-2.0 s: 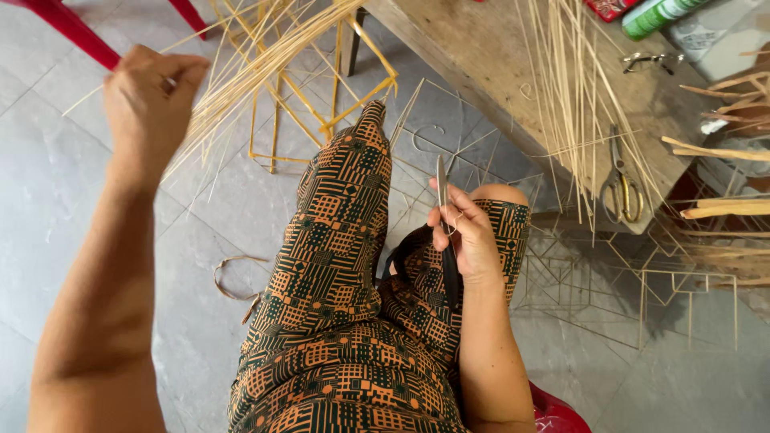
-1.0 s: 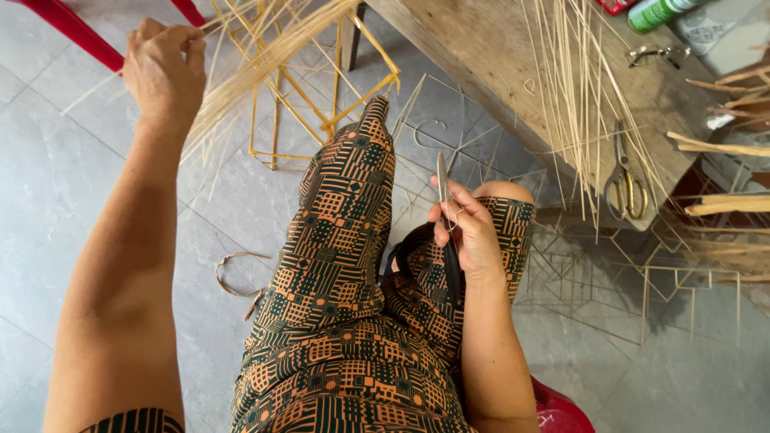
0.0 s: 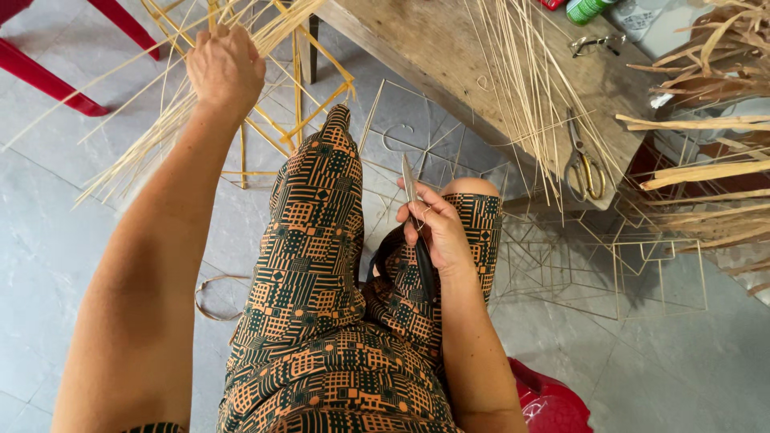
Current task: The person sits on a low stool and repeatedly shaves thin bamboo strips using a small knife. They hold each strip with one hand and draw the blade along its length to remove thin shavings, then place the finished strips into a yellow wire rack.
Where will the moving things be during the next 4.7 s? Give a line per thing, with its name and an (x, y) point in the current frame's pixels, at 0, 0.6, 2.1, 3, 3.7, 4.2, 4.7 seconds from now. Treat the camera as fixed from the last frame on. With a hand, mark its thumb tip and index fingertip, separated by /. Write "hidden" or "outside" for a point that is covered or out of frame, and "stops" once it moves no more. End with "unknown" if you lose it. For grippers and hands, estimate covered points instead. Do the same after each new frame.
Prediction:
small black-handled knife: (419, 229) (420, 233) (451, 264) (442, 250) stops
left hand: (255, 60)/(247, 56) (285, 53)/(284, 51) (281, 57)/(275, 58) (283, 55)/(280, 55) (285, 58)/(278, 60) (285, 46)/(280, 48) (301, 98)/(299, 99)
right hand: (412, 202)/(402, 182) (415, 207)/(404, 185) (455, 232)/(444, 214) (445, 221)/(435, 203) stops

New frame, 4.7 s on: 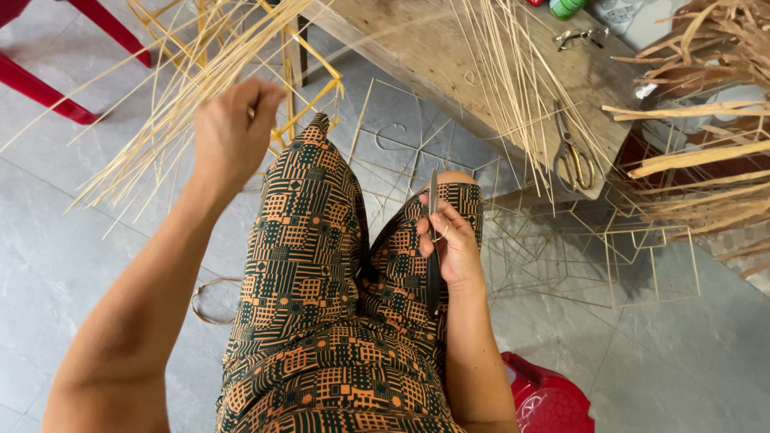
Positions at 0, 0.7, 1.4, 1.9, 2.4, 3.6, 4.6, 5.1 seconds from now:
small black-handled knife: (432, 241) (429, 222) (461, 224) (462, 214) (458, 212) (422, 208) (426, 247) (481, 225)
thin bamboo strip: (373, 38) (409, 195) (179, 39) hidden hidden hidden hidden hidden
thin bamboo strip: hidden hidden hidden hidden hidden (528, 78) (480, 192) (463, 211)
left hand: (279, 93)/(277, 94) (302, 261)/(312, 261) (100, 100)/(104, 97) (191, 8)/(189, 12) (261, 56)/(257, 49) (352, 109)/(345, 101) (346, 272)/(353, 271) (291, 282)/(302, 279)
right hand: (434, 214)/(423, 198) (428, 201)/(417, 176) (475, 186)/(470, 169) (471, 187)/(466, 172) (467, 185)/(463, 169) (422, 181)/(416, 164) (426, 239)/(412, 221) (485, 215)/(472, 200)

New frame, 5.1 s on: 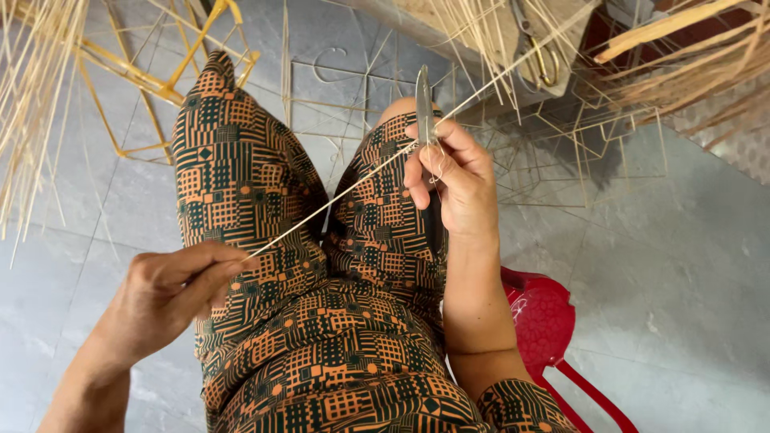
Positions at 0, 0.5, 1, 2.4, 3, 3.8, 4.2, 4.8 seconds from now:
small black-handled knife: (428, 159) (481, 138) (407, 189) (398, 146) (352, 182) (360, 169) (440, 120) (326, 211)
thin bamboo strip: (409, 147) (360, 170) (283, 83) (395, 105) (374, 94) (372, 106) (388, 100) (381, 87)
left hand: (235, 270)/(247, 263) (160, 279)/(185, 270) (209, 203)/(225, 199) (245, 250)/(259, 248) (272, 207)/(285, 197) (262, 224)/(273, 224) (249, 232)/(261, 231) (277, 209)/(284, 208)
right hand: (430, 145)/(414, 132) (489, 112)/(478, 94) (403, 161)/(398, 114) (395, 132)/(381, 117) (339, 176)/(322, 149) (354, 157)/(337, 139) (432, 91)/(426, 55) (317, 202)/(301, 175)

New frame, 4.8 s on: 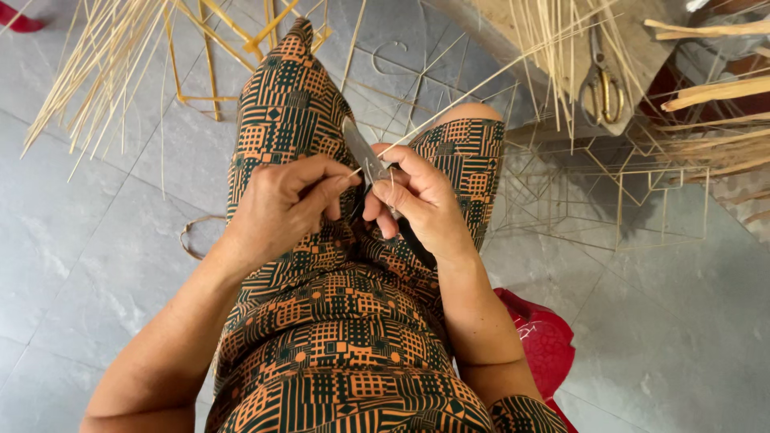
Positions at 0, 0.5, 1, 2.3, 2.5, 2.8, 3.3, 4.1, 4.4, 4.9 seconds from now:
small black-handled knife: (386, 192) (484, 163) (474, 159) (470, 156) stops
thin bamboo strip: (481, 84) (406, 105) outside hidden hidden hidden hidden hidden hidden hidden
left hand: (344, 179)/(349, 179) (252, 192)/(268, 183) outside outside outside outside outside outside outside outside
right hand: (381, 182)/(371, 151) (494, 118)/(491, 92) (485, 123)/(480, 106) (476, 122)/(472, 106) stops

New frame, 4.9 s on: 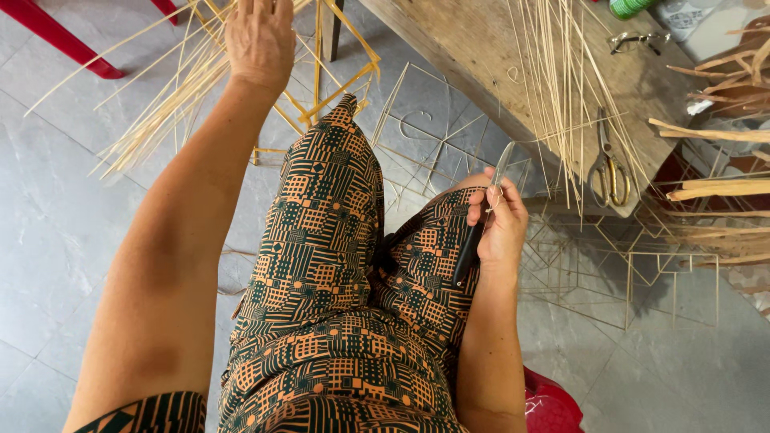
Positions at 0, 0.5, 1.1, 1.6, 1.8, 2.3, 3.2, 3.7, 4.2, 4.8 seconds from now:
small black-handled knife: (484, 213) (483, 214) (455, 213) (417, 226) (421, 234) (432, 230) (531, 192) (553, 202) (449, 218) (441, 221)
thin bamboo strip: hidden hidden (424, 28) (437, 66) (443, 82) (456, 120) (459, 177) (396, 126) (493, 159) (492, 156)
left hand: (281, 30)/(280, 12) (296, 27)/(289, 21) (363, 48)/(368, 44) outside/(268, 17) (326, 60)/(337, 60) (397, 178)/(407, 182) (295, 250)/(301, 250) (255, 227)/(263, 225) (376, 214)/(381, 208) (362, 219)/(367, 220)
right hand: (492, 187)/(489, 172) (491, 187)/(488, 171) (455, 188)/(450, 170) (417, 206)/(409, 188) (416, 201)/(405, 196) (430, 215)/(432, 158) (538, 168)/(535, 140) (564, 175)/(582, 140) (441, 200)/(435, 168) (438, 204)/(427, 178)

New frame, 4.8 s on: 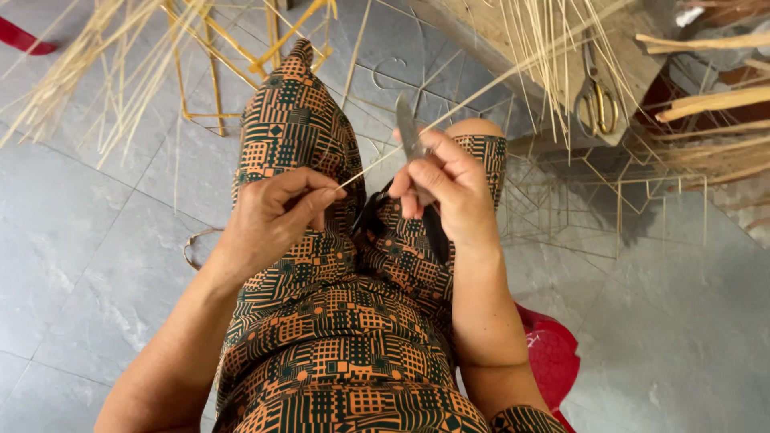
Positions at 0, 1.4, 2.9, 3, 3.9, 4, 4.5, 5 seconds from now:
small black-handled knife: (421, 180) (417, 175) (404, 188) (401, 188) (409, 190) (410, 192) (465, 160) (425, 181)
thin bamboo strip: (469, 100) (463, 89) hidden outside (447, 59) (451, 66) (398, 23) hidden
left hand: (333, 189)/(340, 190) (345, 184)/(363, 186) unknown
right hand: (415, 162)/(400, 135) (415, 169)/(429, 121) (400, 155)/(391, 147) (399, 154)/(390, 145) (422, 154)/(448, 77) (428, 151)/(449, 85) (497, 120)/(509, 80) (435, 129)/(425, 114)

